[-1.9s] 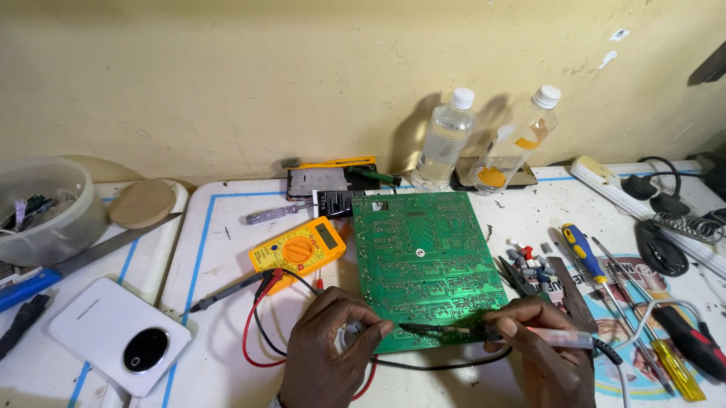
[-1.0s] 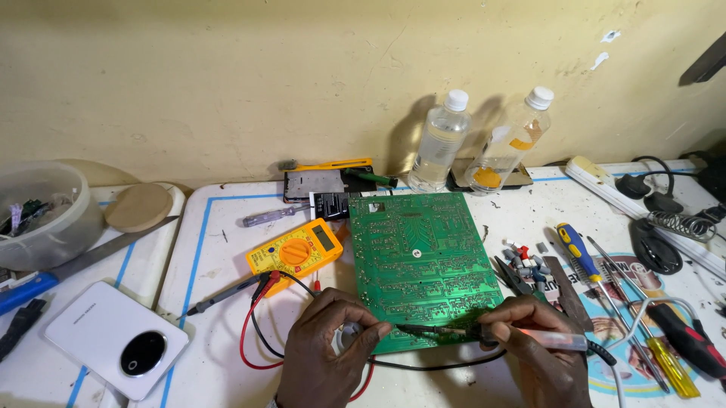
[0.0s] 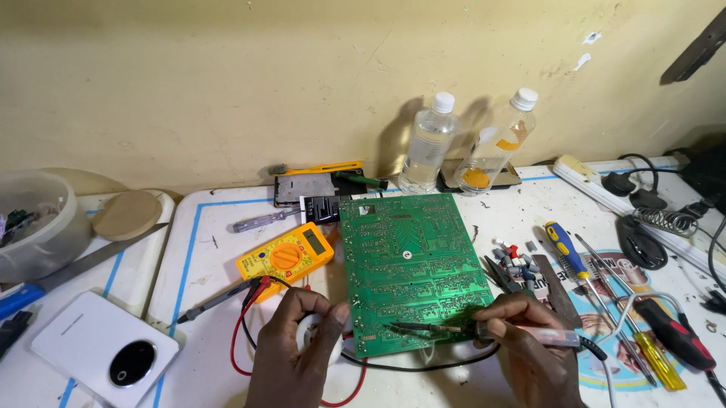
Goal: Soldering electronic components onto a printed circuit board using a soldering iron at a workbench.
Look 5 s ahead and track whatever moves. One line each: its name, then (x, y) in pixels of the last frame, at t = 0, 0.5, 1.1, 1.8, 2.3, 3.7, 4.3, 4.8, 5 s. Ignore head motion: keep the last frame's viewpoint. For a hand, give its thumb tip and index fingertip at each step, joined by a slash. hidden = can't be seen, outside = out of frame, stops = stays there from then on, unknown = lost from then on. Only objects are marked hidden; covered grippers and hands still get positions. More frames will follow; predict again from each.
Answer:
soldering iron: (501, 332) (477, 361) (532, 307) (493, 329) (490, 331) stops
white spool of solder wire: (309, 333) (321, 346) (337, 364) (326, 348) stops
right hand: (499, 325)/(481, 317) (447, 372)/(446, 328) (523, 313)/(520, 281) (494, 324)/(481, 317) (489, 323)/(477, 318) (486, 327)/(473, 319) stops

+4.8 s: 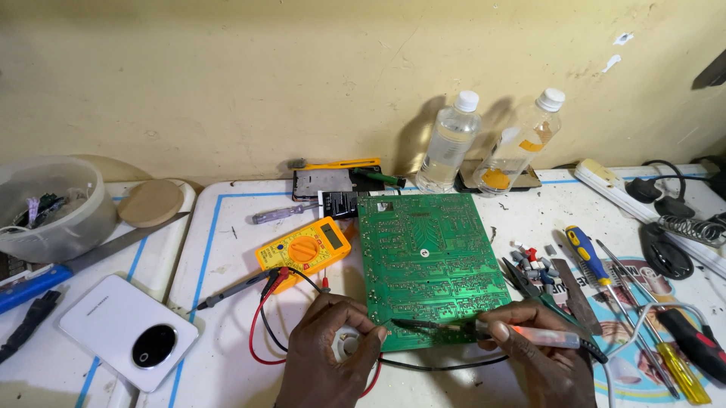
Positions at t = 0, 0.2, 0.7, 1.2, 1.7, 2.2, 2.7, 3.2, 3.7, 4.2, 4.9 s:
soldering iron: (503, 331) (503, 332) (503, 334) (503, 334) (511, 326) (509, 338) (505, 336) (504, 335) (514, 329) (534, 275) (509, 291)
white spool of solder wire: (345, 343) (346, 345) (346, 346) (346, 344) (344, 343) (344, 343) (347, 345) (347, 344) (345, 342) (334, 308) (337, 254)
left hand: (382, 332)/(371, 340) (382, 333)/(372, 339) (383, 332)/(370, 339) (383, 333)/(373, 339) (381, 332)/(369, 338) (382, 335)/(370, 340) (385, 336)/(373, 340) (385, 336)/(375, 340) (384, 333)/(373, 336) (377, 296)/(369, 306) (368, 234)/(363, 206)
right hand: (501, 328)/(488, 319) (500, 328)/(487, 319) (497, 330)/(486, 318) (498, 330)/(485, 318) (514, 326)/(497, 316) (504, 330)/(493, 323) (498, 327)/(489, 323) (500, 329)/(488, 321) (515, 323)/(501, 309) (482, 314)/(517, 245) (491, 306)/(497, 268)

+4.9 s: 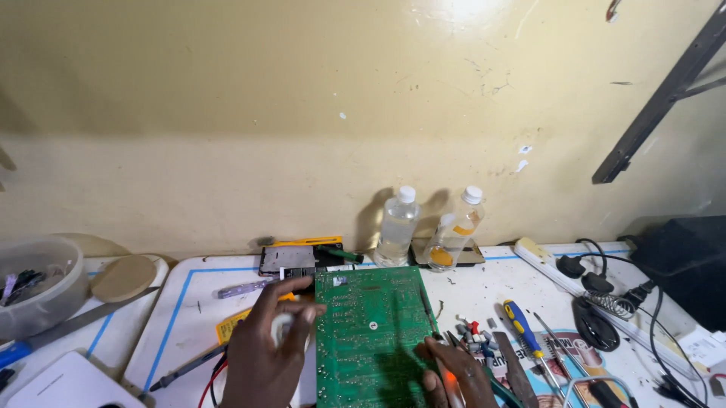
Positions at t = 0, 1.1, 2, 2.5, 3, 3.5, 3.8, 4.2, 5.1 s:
soldering iron: (445, 363) (422, 359) (456, 360) (390, 335) (403, 324) (403, 332) (455, 339) (460, 360) (463, 375)
white spool of solder wire: (282, 328) hidden (289, 302) (344, 357) (327, 358) (324, 353) (309, 349) (306, 385) (312, 384)
clear bottle with white label: (397, 229) (176, 234) (163, 235) stops
left hand: (311, 309)/(310, 283) (203, 221)/(152, 231) (322, 299)/(324, 294) (365, 372)/(353, 338) (356, 345)/(347, 358) (357, 341)/(338, 363) (340, 342)/(340, 345) (334, 373)/(331, 376) (350, 381)/(343, 385)
right hand: (429, 377)/(434, 340) (416, 369)/(414, 362) (449, 365)/(438, 342) (368, 346)/(367, 322) (388, 336)/(382, 318) (388, 345)/(380, 324) (445, 344)/(439, 312) (464, 358)/(449, 356) (466, 373)/(452, 367)

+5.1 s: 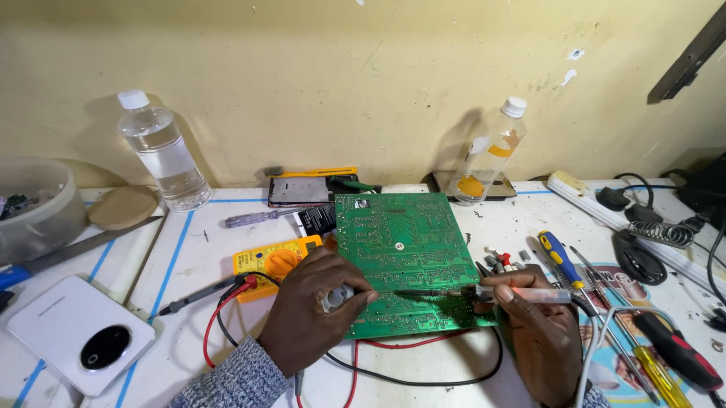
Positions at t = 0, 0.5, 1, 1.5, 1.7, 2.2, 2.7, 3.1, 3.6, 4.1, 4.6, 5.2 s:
soldering iron: (501, 295) (493, 297) (489, 297) (487, 298) (486, 299) (494, 288) (486, 298) (491, 293) (480, 299) stops
white spool of solder wire: (336, 299) (325, 298) (326, 298) (326, 297) (327, 298) (325, 295) (327, 295) (325, 296) (323, 294) (323, 295) (321, 290) (312, 321)
left hand: (377, 296)/(370, 300) (369, 293)/(360, 297) (369, 294)/(358, 299) (368, 295)/(359, 299) (368, 295)/(360, 298) (368, 292)/(359, 296) (366, 292)/(356, 297) (365, 292)/(355, 298) (360, 292)/(350, 297) (361, 291)/(351, 298) (358, 287)/(347, 292) (350, 311)/(346, 319)
right hand: (505, 291)/(488, 288) (498, 292)/(483, 294) (494, 295)/(481, 302) (491, 296)/(477, 295) (491, 296)/(476, 293) (505, 288)/(489, 295) (493, 295)/(479, 291) (501, 289)/(485, 288) (484, 297)/(470, 291) stops

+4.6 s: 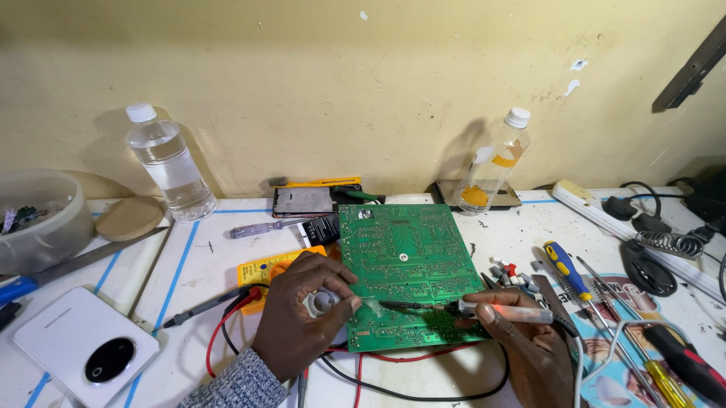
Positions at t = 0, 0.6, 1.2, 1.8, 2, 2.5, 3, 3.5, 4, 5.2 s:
soldering iron: (482, 309) (483, 312) (471, 319) stops
white spool of solder wire: (321, 303) (311, 334) (310, 317) stops
left hand: (358, 299)/(348, 305) (350, 324)/(346, 332) (346, 307)/(341, 315) (348, 308)/(343, 317) stops
right hand: (485, 310)/(470, 301) (487, 311)/(471, 301) (472, 321)/(461, 305) (468, 321)/(458, 305) (469, 321)/(458, 305) (467, 323)/(458, 307) (470, 322)/(459, 307) (475, 318)/(463, 305) (471, 317)/(459, 306) (472, 325)/(463, 308)

